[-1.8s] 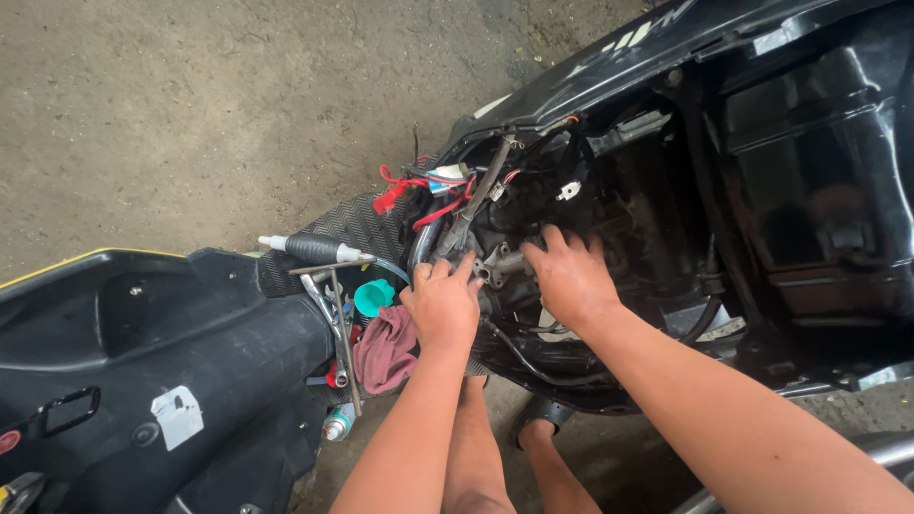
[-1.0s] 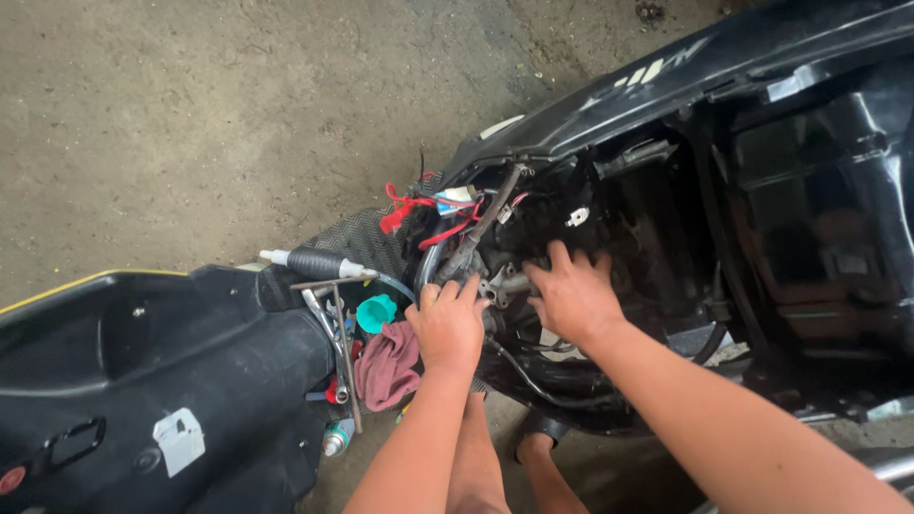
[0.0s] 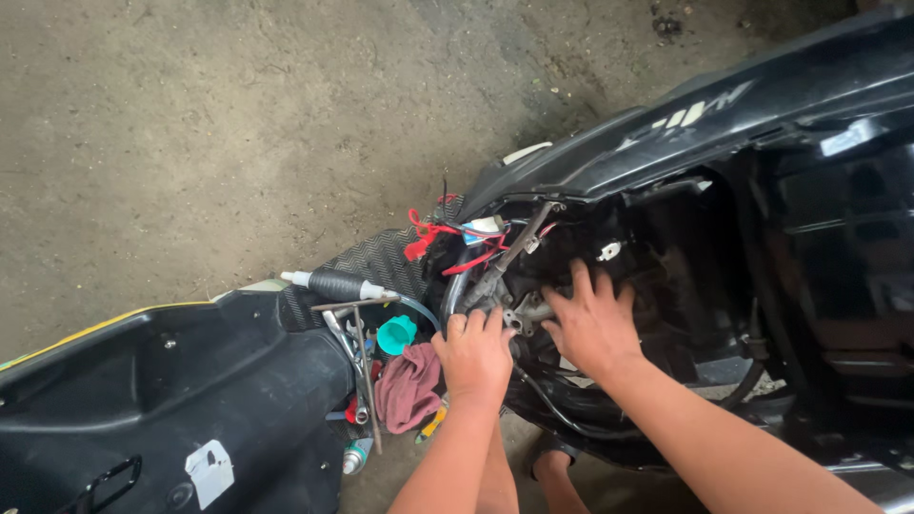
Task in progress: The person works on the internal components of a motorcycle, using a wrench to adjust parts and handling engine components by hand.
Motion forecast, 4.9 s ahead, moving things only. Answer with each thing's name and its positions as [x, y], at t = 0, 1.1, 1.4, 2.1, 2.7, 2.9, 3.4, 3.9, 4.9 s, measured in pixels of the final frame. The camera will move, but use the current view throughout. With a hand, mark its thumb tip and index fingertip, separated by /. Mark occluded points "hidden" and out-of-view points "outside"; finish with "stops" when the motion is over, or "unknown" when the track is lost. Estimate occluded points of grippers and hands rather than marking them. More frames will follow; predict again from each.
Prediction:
left hand: [511, 332]/[497, 310] [504, 336]/[492, 295] [539, 373]/[518, 336] [558, 380]/[531, 326] [559, 367]/[517, 329] [547, 341]/[509, 323] [539, 334]/[529, 337] [558, 351]/[511, 315] [527, 338]/[511, 314]
right hand: [548, 327]/[546, 289] [551, 328]/[543, 286] [554, 326]/[537, 280] [560, 327]/[540, 286] [554, 321]/[545, 284] [555, 323]/[547, 296] [559, 331]/[551, 307] [556, 330]/[547, 309] [557, 329]/[567, 310]

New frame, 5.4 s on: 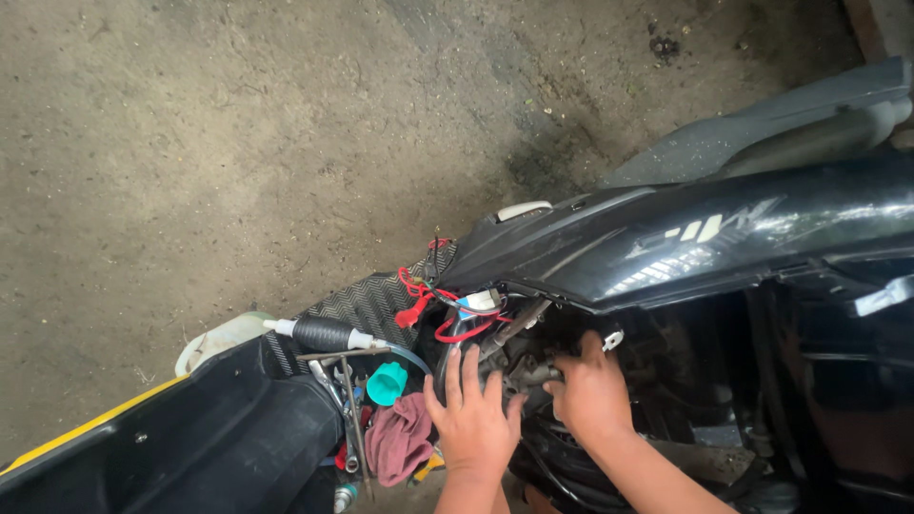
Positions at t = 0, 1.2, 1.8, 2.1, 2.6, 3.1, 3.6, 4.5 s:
grey metal intake manifold: [533, 374] [521, 359] [512, 363] [514, 362] [513, 365] [516, 370] [514, 367] [508, 372]
left hand: [520, 401]/[497, 377] [499, 392]/[498, 350] [496, 381]/[490, 355] [495, 385]/[484, 356] [491, 389]/[485, 357] [492, 401]/[486, 355] [500, 400]/[480, 366] [501, 382]/[475, 368]
right hand: [551, 391]/[554, 365] [529, 375]/[537, 354] [530, 387]/[532, 357] [535, 389]/[533, 354] [537, 393]/[534, 357] [542, 391]/[542, 360] [544, 386]/[545, 343] [545, 394]/[552, 348]

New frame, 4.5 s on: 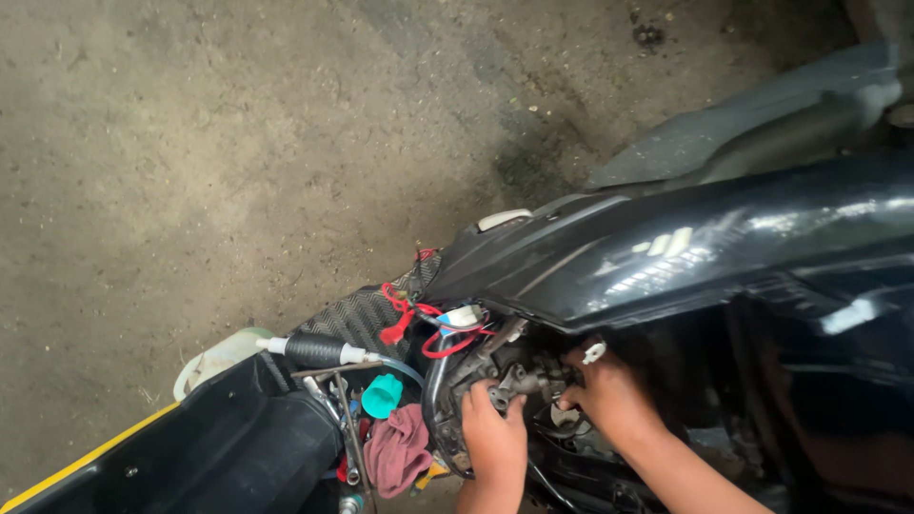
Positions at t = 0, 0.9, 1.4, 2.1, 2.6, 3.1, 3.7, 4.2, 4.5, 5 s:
grey metal intake manifold: [526, 384] [525, 377] [533, 380] [526, 371] [529, 375] [546, 379] [540, 381] [541, 378] [532, 377] [532, 382]
small metal bolt: hidden hidden hidden hidden hidden outside [806, 438] [633, 438] [549, 377] [535, 380]
left hand: [520, 395]/[494, 383] [511, 384]/[494, 386] [528, 397]/[506, 374] [514, 389]/[496, 376] [493, 396]/[500, 377] [517, 405]/[521, 379] [510, 405]/[514, 382] [511, 397]/[513, 377] [507, 394]/[506, 388] [514, 394]/[512, 391]
right hand: [564, 402]/[567, 356] [566, 397]/[563, 361] [560, 395]/[562, 357] [882, 496]/[884, 481] outside outside outside [624, 446]/[629, 427] [553, 380]/[555, 375] [540, 384]/[541, 380]

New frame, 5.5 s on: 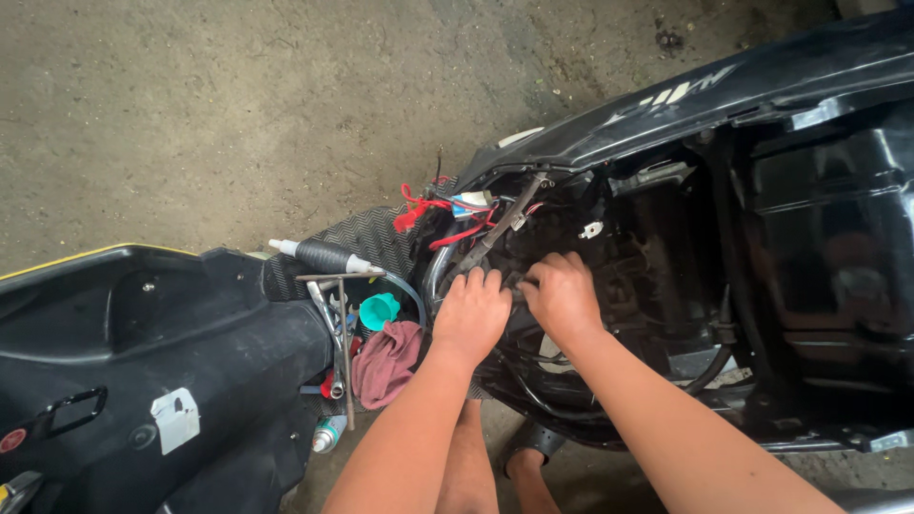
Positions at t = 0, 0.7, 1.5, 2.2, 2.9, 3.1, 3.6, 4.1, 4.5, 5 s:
left hand: [494, 304]/[492, 304] [495, 304]/[495, 304] [498, 300]/[498, 296] [497, 298]/[500, 293] [508, 317]/[491, 292] [505, 309]/[491, 297] [503, 306]/[491, 287] [496, 302]/[492, 286] [504, 310]/[489, 282] [492, 311]/[488, 282]

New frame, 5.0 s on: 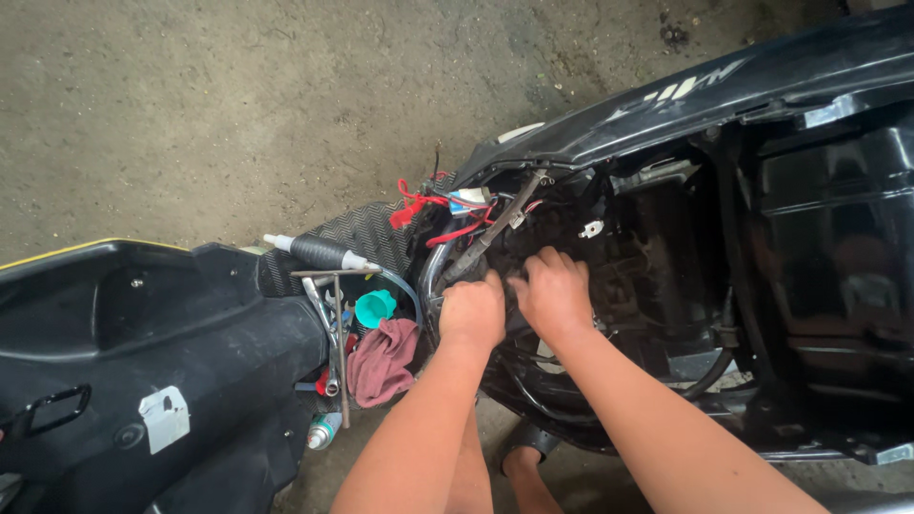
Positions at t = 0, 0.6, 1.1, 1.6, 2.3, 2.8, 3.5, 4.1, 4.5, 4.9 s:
small metal bolt: hidden hidden hidden hidden hidden hidden outside outside [696, 318] [523, 303]
right hand: [515, 283]/[529, 276] [513, 286]/[526, 271] [515, 279]/[528, 278] [515, 286]/[524, 277] [516, 286]/[524, 282] [515, 284]/[527, 281] [795, 308]/[810, 302] outside unknown

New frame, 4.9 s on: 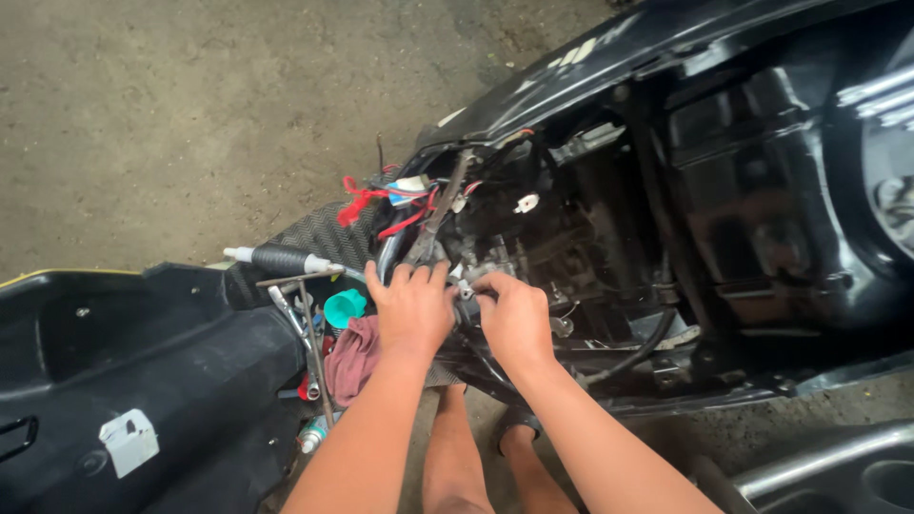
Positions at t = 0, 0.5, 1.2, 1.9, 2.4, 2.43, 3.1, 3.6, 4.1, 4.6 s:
right hand: [480, 297]/[477, 284] [476, 294]/[476, 283] [470, 299]/[475, 294] [468, 295]/[483, 303] [469, 295]/[484, 297] [469, 298]/[483, 297] [466, 298]/[484, 301] stops

